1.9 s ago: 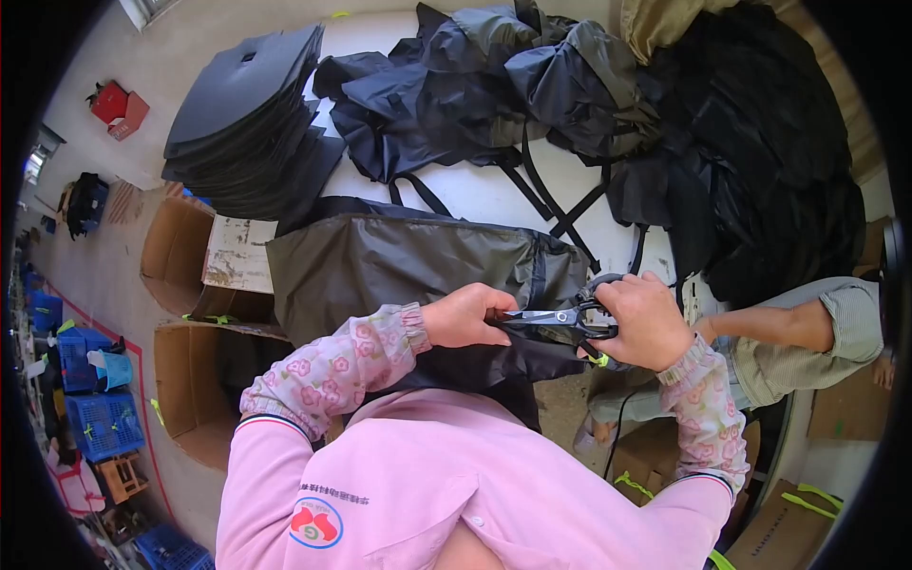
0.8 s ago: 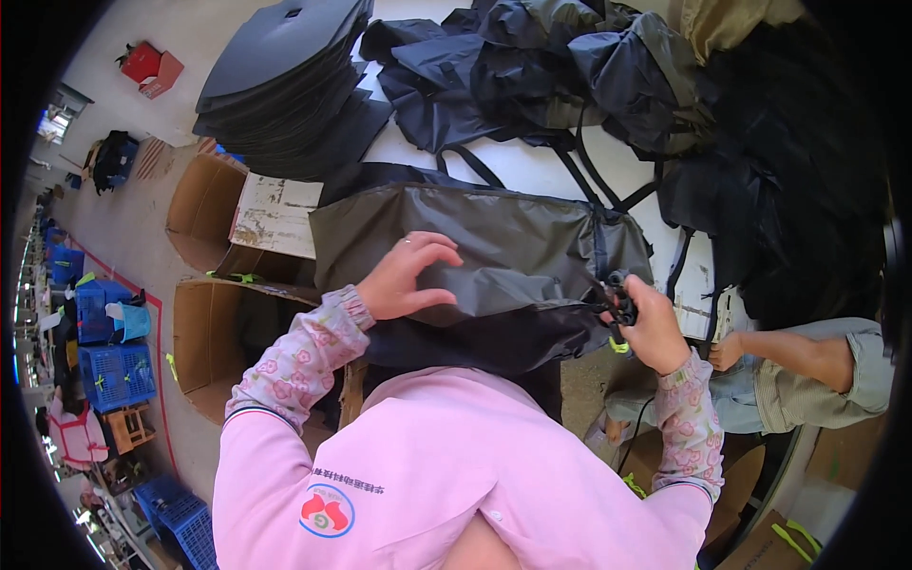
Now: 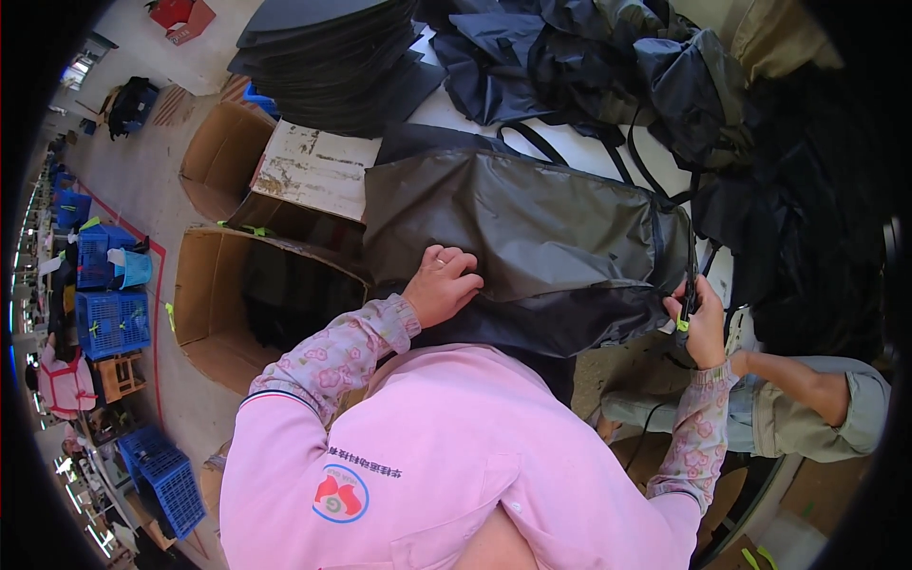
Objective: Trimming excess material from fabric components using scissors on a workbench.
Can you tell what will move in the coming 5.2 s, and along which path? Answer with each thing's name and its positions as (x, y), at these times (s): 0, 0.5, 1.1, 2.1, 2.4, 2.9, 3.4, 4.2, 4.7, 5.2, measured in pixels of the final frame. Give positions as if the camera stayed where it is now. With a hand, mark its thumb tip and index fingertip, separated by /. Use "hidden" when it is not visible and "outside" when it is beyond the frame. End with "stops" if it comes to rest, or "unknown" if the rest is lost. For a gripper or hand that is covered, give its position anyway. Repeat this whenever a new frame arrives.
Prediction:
black scissors with neon green tag: (690, 289) (694, 278) (673, 115) (568, 341) (650, 299) (601, 198) (754, 204) (640, 255) (690, 276) (622, 271)
olive and black fabric bag piece: (520, 249) (483, 235) (104, 169) hidden hidden hidden hidden hidden hidden hidden
olive and black fabric bag piece: (691, 94) (691, 94) (680, 75) (626, 214) (481, 143) (453, 155) (549, 220) (505, 218) (505, 236) (513, 245)
left hand: (475, 296)/(479, 283) (309, 183)/(307, 175) (133, 141)/(132, 142) (563, 195)/(564, 180) (396, 195)/(380, 172) (488, 197)/(513, 173) (504, 165)/(497, 165) (489, 162)/(479, 168) (516, 210)/(501, 204) (536, 243)/(534, 231)
right hand: (668, 302)/(682, 299) (667, 293)/(680, 288) (657, 96)/(667, 112) (544, 371)/(558, 347) (621, 310)/(640, 301) (572, 203)/(595, 201) (717, 185)/(737, 193) (626, 280)/(648, 271) (682, 291)/(700, 287) (600, 289)/(617, 280)

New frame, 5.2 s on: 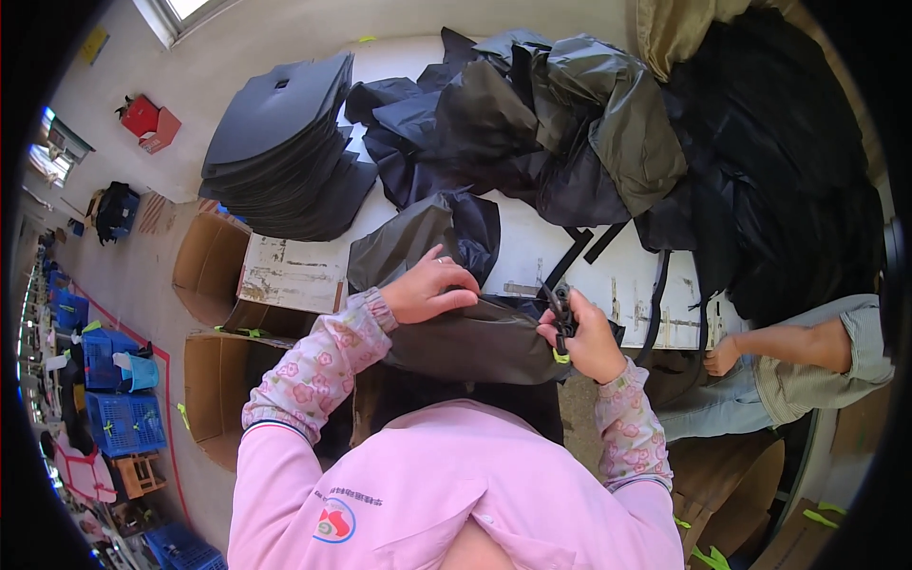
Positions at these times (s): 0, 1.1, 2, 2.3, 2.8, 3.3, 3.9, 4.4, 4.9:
black scissors with neon green tag: (559, 309) (615, 292) (535, 328) (589, 326) (575, 329) (568, 333) (562, 336) (562, 339) (564, 328)
olive and black fabric bag piece: (456, 313) (490, 326) (462, 262) (463, 264) (457, 271) stops
left hand: (473, 307)/(471, 297) (472, 285)/(472, 276) (477, 333)/(482, 319) (469, 324)/(470, 302) (500, 336)/(501, 326) (503, 342)/(501, 330) (507, 345)/(506, 335) (508, 347)/(503, 335) (524, 351)/(525, 336)
right hand: (543, 332)/(557, 319) (601, 306)/(613, 297) (539, 344)/(547, 328) (570, 342)/(589, 332) (570, 364)/(602, 334) (578, 368)/(608, 335) (570, 370)/(600, 336) (572, 366)/(600, 339) (546, 354)/(564, 335)

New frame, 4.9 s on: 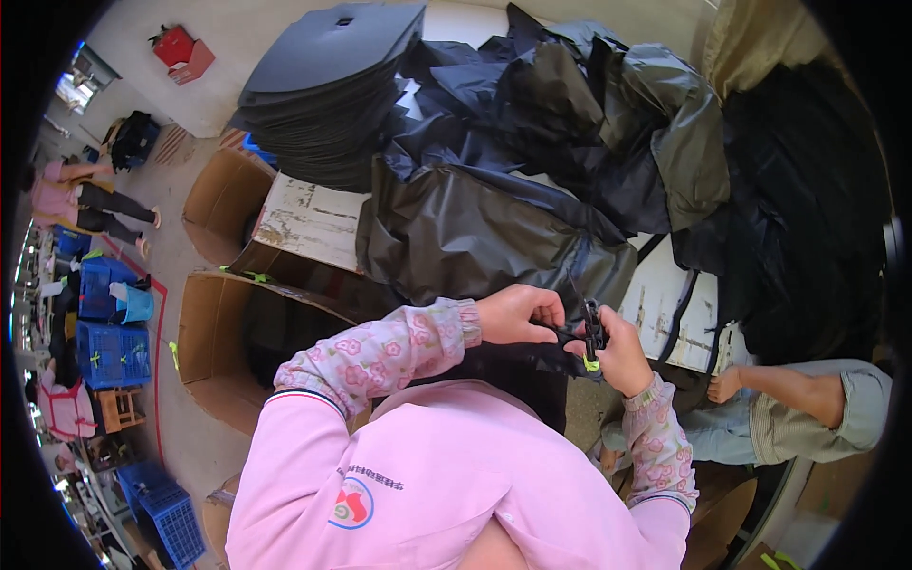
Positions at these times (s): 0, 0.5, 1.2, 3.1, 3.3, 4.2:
black scissors with neon green tag: (593, 326) (608, 319) (622, 324) (647, 326) (625, 303) (597, 285)
olive and black fabric bag piece: (492, 249) (495, 266) (468, 284) (219, 217) stops
olive and black fabric bag piece: hidden hidden hidden (495, 283) (473, 280) (468, 284)
left hand: (551, 343)/(554, 327) (390, 290)/(385, 282) (327, 268)/(326, 263) (310, 223)/(310, 221) (321, 241)/(314, 224) (414, 239)/(414, 232)
right hand: (571, 349)/(592, 333) (591, 336)/(605, 329) (596, 337)/(613, 332) (622, 337)/(639, 327) (602, 316)/(621, 304) (593, 302)/(602, 285)

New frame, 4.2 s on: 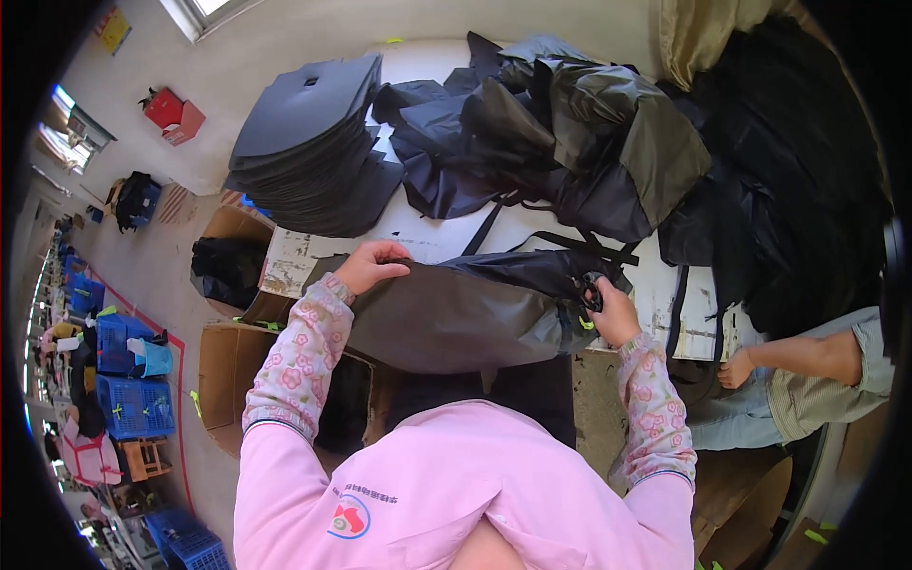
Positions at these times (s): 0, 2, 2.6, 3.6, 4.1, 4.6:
black scissors with neon green tag: (590, 294) (531, 311) (638, 295) (620, 292) (580, 302) (586, 306)
olive and black fabric bag piece: (463, 309) (455, 319) (440, 241) (482, 263) (481, 282) (452, 293)
left hand: (407, 272)/(407, 266) (456, 307)/(459, 300) (431, 186)/(422, 161) (469, 233)/(470, 244) (501, 296)/(498, 253) (509, 330)/(522, 310)
right hand: (589, 311)/(595, 293) (526, 337)/(553, 313) (607, 304)/(629, 292) (566, 314)/(591, 300) (553, 309)/(570, 300) (579, 341)/(613, 312)

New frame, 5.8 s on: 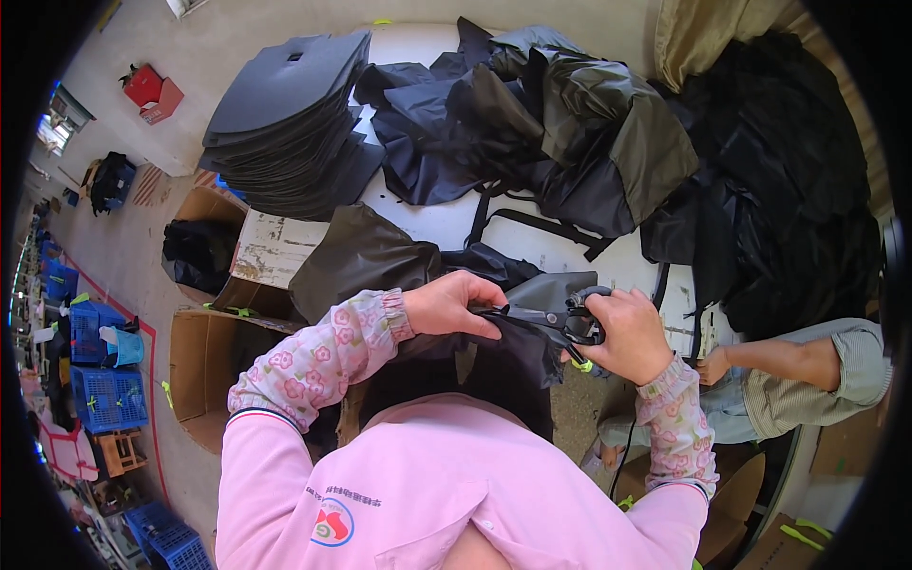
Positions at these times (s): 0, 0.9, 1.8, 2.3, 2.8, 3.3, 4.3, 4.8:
black scissors with neon green tag: (560, 321) (611, 253) (511, 297) (511, 304) (530, 291) (608, 233) (612, 159) (572, 320)
olive and black fabric bag piece: (428, 285) (447, 296) (419, 308) (422, 304) (427, 303) (163, 256) hidden hidden
olive and black fabric bag piece: (641, 145) (641, 145) (641, 145) (641, 145) (641, 145) (641, 145) (640, 145) (583, 243)
left hand: (497, 338)/(503, 323) (408, 389)/(407, 344) (422, 323)/(433, 312) (433, 325)/(445, 313) (417, 328)/(429, 317) (78, 240)/(76, 235) (396, 255)/(410, 237) (556, 170)/(566, 168)
right hand: (570, 350)/(598, 319) (587, 274)/(594, 272) (535, 326)/(548, 278) (536, 334)/(549, 287) (544, 318)/(569, 285) (588, 256)/(605, 250) (606, 176)/(626, 172) (568, 343)/(581, 325)

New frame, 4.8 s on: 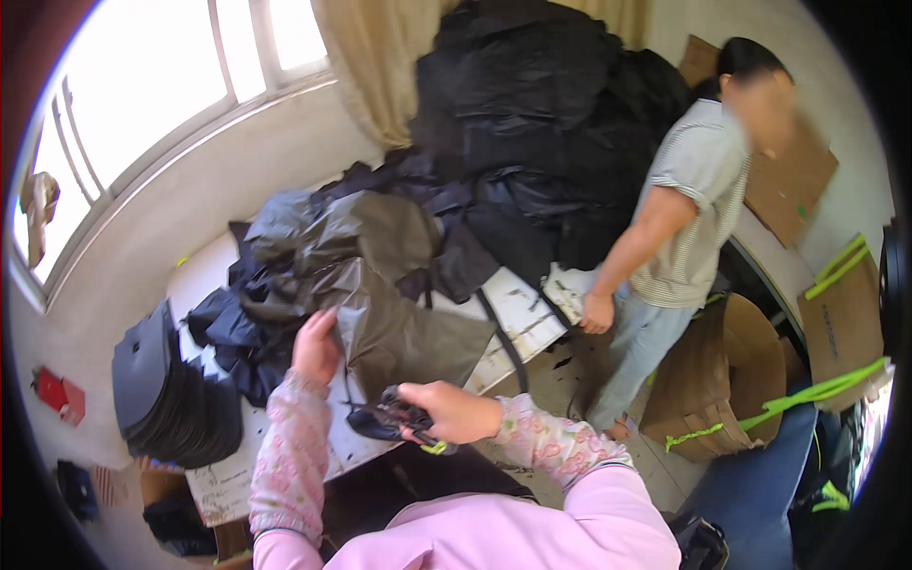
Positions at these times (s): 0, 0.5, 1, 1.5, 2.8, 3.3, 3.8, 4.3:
black scissors with neon green tag: (398, 415) (453, 356) (365, 332) (445, 336) (357, 419) (429, 372) (406, 436) (397, 422)
olive and black fabric bag piece: (399, 342) (330, 432) (317, 451) (331, 457) (313, 488) (296, 438) (296, 436) (277, 452)
left hand: (332, 315)/(341, 305) (212, 474)/(202, 467) (273, 442)/(261, 426) (296, 437)/(290, 428) (320, 453)/(321, 446) (299, 430)/(278, 399) (379, 460)/(376, 446) (365, 446)/(366, 445)
right hand: (409, 431)/(407, 412) (434, 389)/(440, 373) (368, 360)/(365, 337) (439, 375)/(440, 351) (377, 438)/(376, 400) (424, 404)/(445, 380) (411, 454)/(408, 429) (394, 441)/(394, 422)

